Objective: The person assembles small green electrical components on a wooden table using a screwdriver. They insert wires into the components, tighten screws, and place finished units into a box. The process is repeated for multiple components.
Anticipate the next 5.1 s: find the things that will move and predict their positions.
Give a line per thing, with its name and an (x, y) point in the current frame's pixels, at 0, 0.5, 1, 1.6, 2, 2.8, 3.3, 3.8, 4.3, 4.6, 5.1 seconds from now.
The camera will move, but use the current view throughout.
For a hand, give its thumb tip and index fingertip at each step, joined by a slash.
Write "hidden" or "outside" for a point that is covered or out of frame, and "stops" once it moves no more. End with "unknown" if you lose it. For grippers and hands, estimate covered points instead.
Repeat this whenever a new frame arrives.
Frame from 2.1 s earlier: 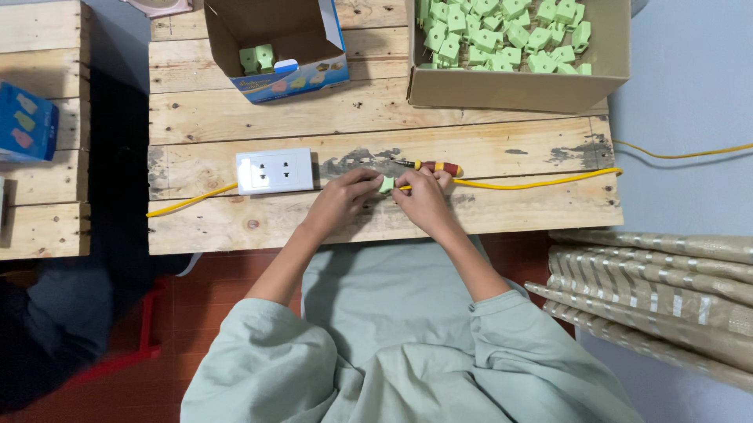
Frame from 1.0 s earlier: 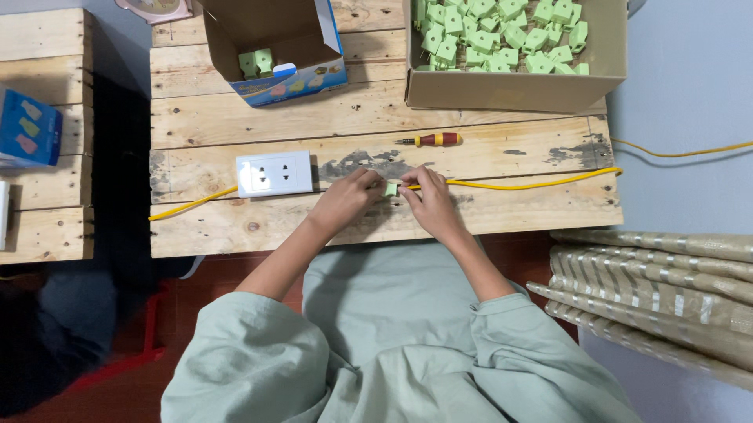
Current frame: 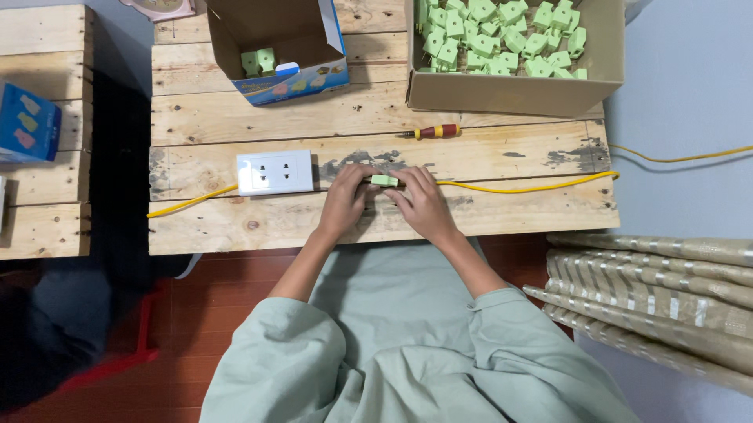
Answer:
light green electrical plug: (384, 181) (388, 160) (391, 152) (392, 150) (397, 149) (393, 150) (387, 159) (365, 168) (357, 172) stops
long yellow cable: (513, 190) (512, 195) (511, 195) (512, 194) (513, 193) (512, 195) (508, 185) (492, 183) (490, 180) (490, 180) (493, 187)
left hand: (374, 184)/(380, 175) (371, 148)/(365, 128) (358, 105)/(348, 104) (388, 139)/(383, 141) (398, 152)/(392, 145) (390, 162)/(380, 143) (383, 162)/(386, 159) (366, 172)/(367, 178) (356, 170)/(362, 172) (354, 171)/(359, 174) (352, 177)/(358, 184)
right hand: (386, 191)/(389, 174) (399, 166)/(398, 161) (399, 157)/(398, 154) (401, 156)/(399, 152) (401, 157)/(399, 153) (400, 157)/(400, 153) (394, 172)/(393, 163) (371, 188)/(370, 176) (351, 105)/(357, 98) (350, 97)/(357, 99) (360, 173)/(361, 171)

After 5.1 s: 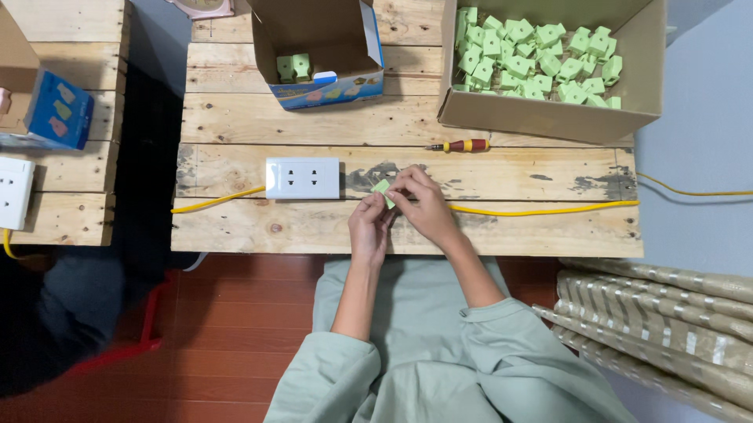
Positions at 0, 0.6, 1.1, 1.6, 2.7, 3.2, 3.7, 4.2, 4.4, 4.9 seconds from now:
red and yellow screwdriver: (460, 146) (455, 146) (423, 193) (412, 197) (406, 195) (410, 190) (414, 197) (420, 196) (422, 197) (419, 202)
right hand: (389, 192)/(389, 190) (450, 158)/(448, 147) (431, 199)/(427, 185) (420, 205)/(417, 193) (407, 217)/(402, 189) (404, 186)/(419, 142) (415, 205)/(409, 186) (412, 205)/(427, 182) (416, 204)/(438, 193) (413, 212)/(434, 199)

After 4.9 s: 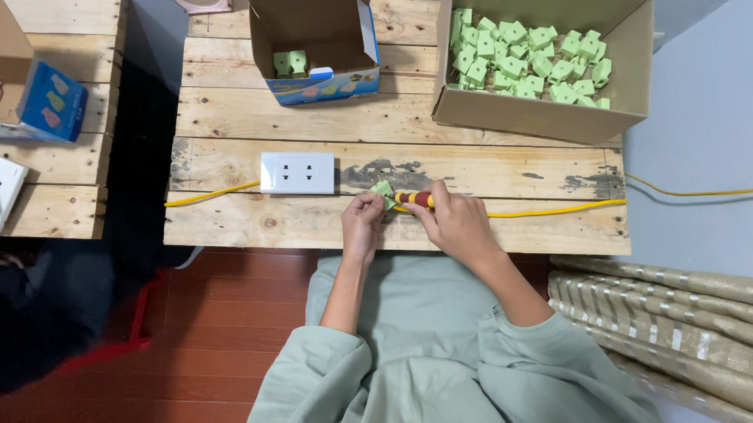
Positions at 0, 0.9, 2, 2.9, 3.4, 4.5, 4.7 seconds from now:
light green electrical plug: (382, 194) (381, 195) (378, 201) (375, 198) (353, 180) (303, 169) (304, 166)
red and yellow screwdriver: (415, 199) (420, 209) (405, 230) (438, 160) stops
long yellow cable: (511, 214) (510, 213) (509, 207) (508, 205) (494, 193) (462, 196) (462, 195)
left hand: (378, 194)/(376, 197) (386, 202)/(377, 184) (377, 196)/(375, 192) (368, 187)/(364, 180) (317, 185)/(321, 186) (304, 196)/(295, 161) (297, 196)/(299, 157)
right hand: (410, 208)/(430, 196) (432, 207)/(438, 199) (399, 239)/(414, 228) (395, 239)/(394, 237) (350, 189)/(349, 173) (300, 193)/(295, 155) (301, 187)/(298, 152)

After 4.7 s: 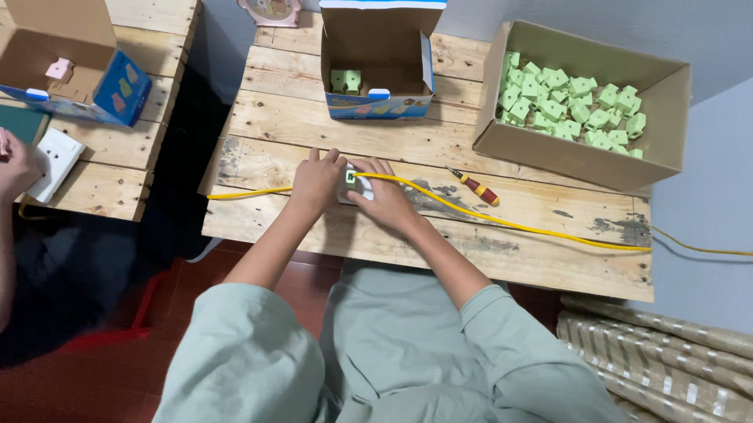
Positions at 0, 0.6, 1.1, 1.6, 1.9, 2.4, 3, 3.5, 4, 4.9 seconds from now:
light green electrical plug: (351, 176) (350, 175) (351, 180) (381, 145) (363, 156) (354, 165) stops
long yellow cable: (500, 222) (498, 220) (499, 222) (510, 213) (508, 201) (501, 203) (497, 211) (499, 212) (501, 213) (505, 210)
right hand: (346, 196)/(347, 162) (345, 191)/(348, 172) (347, 193)/(350, 169) (363, 159)/(370, 144) (353, 169)/(357, 155) (349, 183)/(353, 166) (345, 181)/(353, 165) (342, 188)/(353, 151) (342, 186)/(353, 152) (342, 183)/(350, 163)

